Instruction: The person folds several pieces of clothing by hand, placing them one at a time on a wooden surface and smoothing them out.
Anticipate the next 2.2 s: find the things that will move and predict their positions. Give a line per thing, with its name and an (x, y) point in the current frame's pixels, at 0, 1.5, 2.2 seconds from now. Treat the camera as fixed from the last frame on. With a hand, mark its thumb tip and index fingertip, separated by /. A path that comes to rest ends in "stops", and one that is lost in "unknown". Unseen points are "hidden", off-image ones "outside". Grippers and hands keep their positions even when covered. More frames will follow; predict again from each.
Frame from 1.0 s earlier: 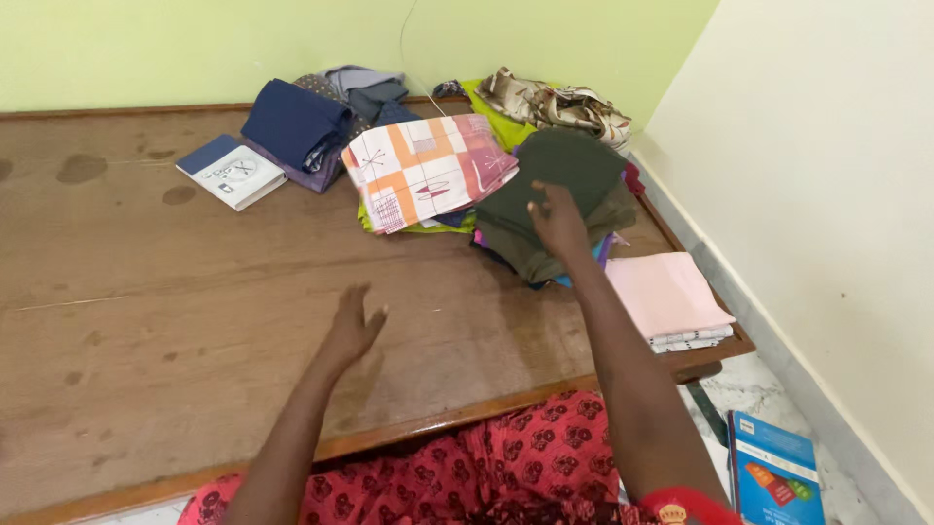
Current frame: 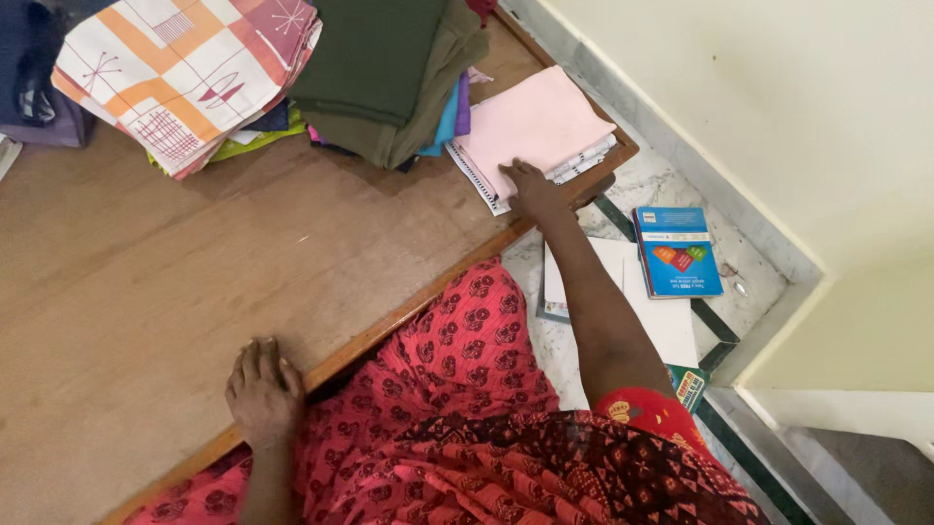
folded light pink cloth: (534, 127) (501, 153) (289, 297)
left hand: (284, 361)/(267, 338) (286, 359)/(269, 335) (161, 356)/(181, 339)
right hand: (514, 203)/(504, 168) (527, 131)/(525, 106) (230, 403)/(226, 380)

